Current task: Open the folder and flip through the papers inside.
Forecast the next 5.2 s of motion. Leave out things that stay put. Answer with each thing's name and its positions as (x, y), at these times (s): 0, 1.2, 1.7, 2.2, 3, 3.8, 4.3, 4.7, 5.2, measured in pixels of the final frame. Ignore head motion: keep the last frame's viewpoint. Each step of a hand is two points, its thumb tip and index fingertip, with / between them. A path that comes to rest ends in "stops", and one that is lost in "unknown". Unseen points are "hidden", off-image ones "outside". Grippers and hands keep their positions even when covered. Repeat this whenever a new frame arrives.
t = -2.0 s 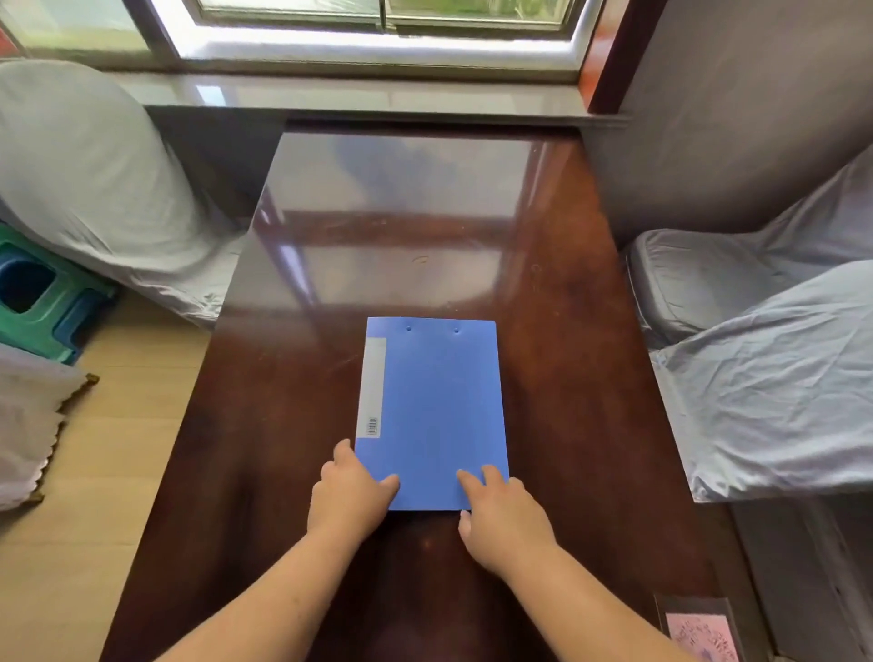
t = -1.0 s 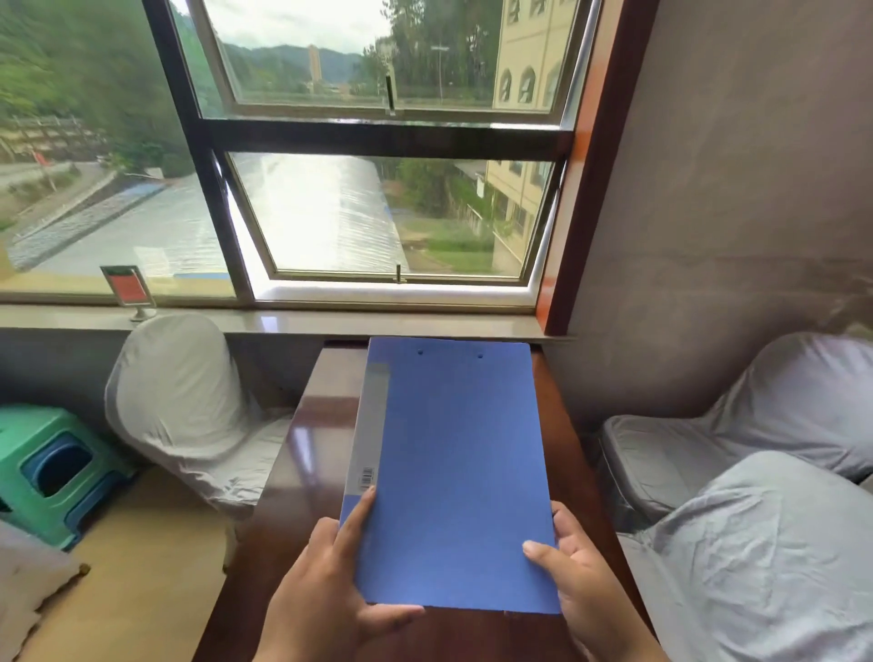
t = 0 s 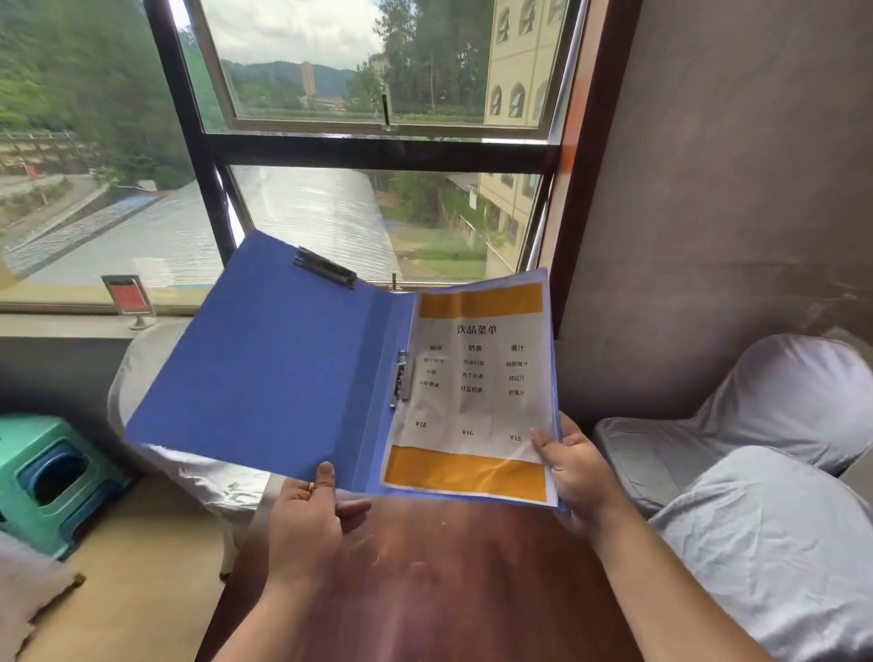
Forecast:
blue folder: (382, 382) (393, 350) (397, 344) (394, 338) (399, 328) (397, 315) (400, 321) stops
clipped paper menu pages: (472, 388) (484, 352) (447, 346) (439, 338) (443, 327) (445, 312) (443, 320) stops
left hand: (321, 463)/(333, 485) (413, 411)/(415, 434) (389, 421)/(368, 444) (497, 457)/(487, 438) (491, 446)/(481, 421) (496, 428)/(478, 419) (491, 447)/(474, 416) (483, 434)/(477, 422) (450, 428)/(456, 423)
right hand: (531, 434)/(522, 418) (564, 381)/(542, 365) (565, 377)/(544, 359) (558, 367)/(533, 354) (563, 360)/(538, 350) (571, 346)/(546, 334) (570, 353)/(542, 339) (573, 353)/(547, 339) (576, 359)/(550, 345)

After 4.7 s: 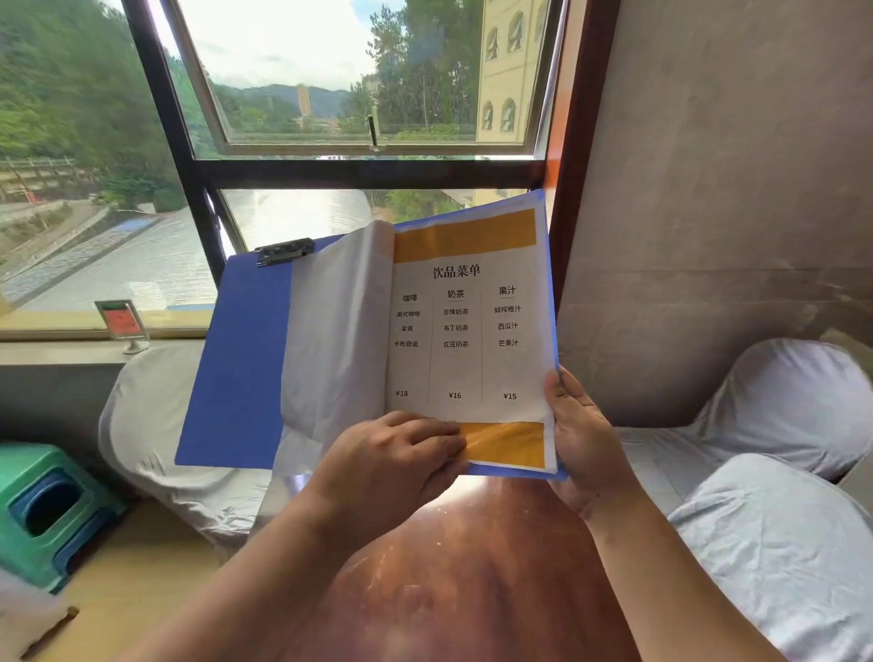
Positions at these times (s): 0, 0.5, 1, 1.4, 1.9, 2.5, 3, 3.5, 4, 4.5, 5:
blue folder: (381, 344) (381, 343) (400, 337) (393, 330) (387, 331) (384, 337) (383, 341) (402, 328) (396, 324) (374, 302) (434, 340)
clipped paper menu pages: (421, 344) (417, 342) (412, 326) (413, 324) (400, 325) (414, 338) (413, 338) (412, 318) (419, 317) (416, 316) hidden
left hand: (460, 456)/(456, 443) (428, 451)/(434, 445) (338, 410)/(340, 425) (361, 420)/(334, 453) (502, 460)/(490, 396) (448, 459)/(459, 425) (429, 444)/(447, 422) (343, 408)/(349, 400) (333, 407)/(325, 428) (334, 399)/(341, 385) (353, 399)/(352, 396)
right hand: (550, 371)/(524, 357) (554, 377)/(529, 363) (570, 368)/(545, 354) (562, 365)/(540, 350) (558, 367)/(531, 356) (566, 365)/(537, 352) (561, 359)/(533, 353) (579, 364)/(549, 352) (578, 359)/(549, 344) (564, 367)/(538, 352) (530, 363)/(498, 359)

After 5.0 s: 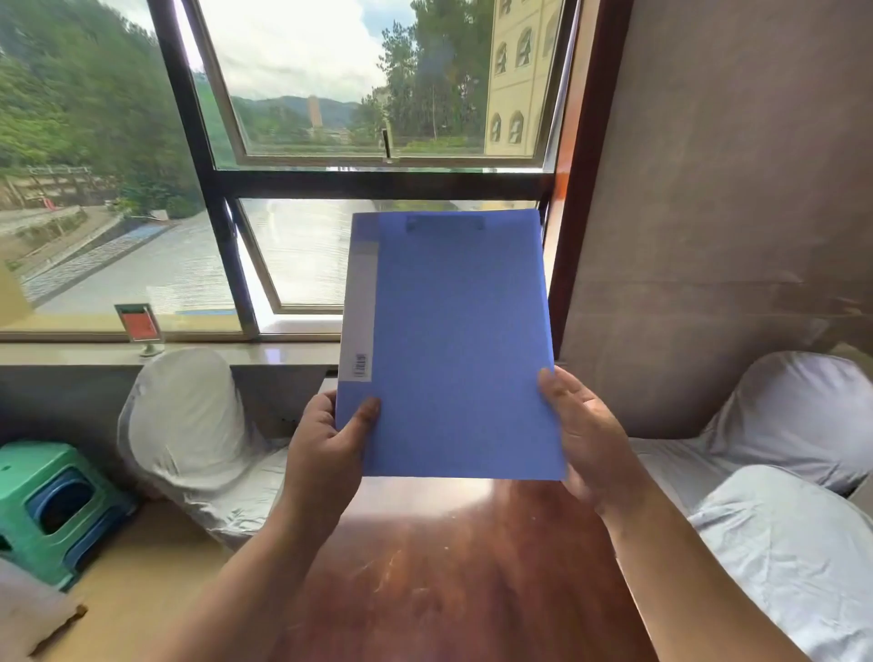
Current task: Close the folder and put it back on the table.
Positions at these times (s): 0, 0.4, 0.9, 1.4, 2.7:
blue folder: (450, 344) (457, 437) outside outside outside
left hand: (373, 399)/(372, 396) (399, 502)/(386, 496) outside outside outside
right hand: (542, 367)/(511, 363) (525, 483)/(519, 475) outside outside outside

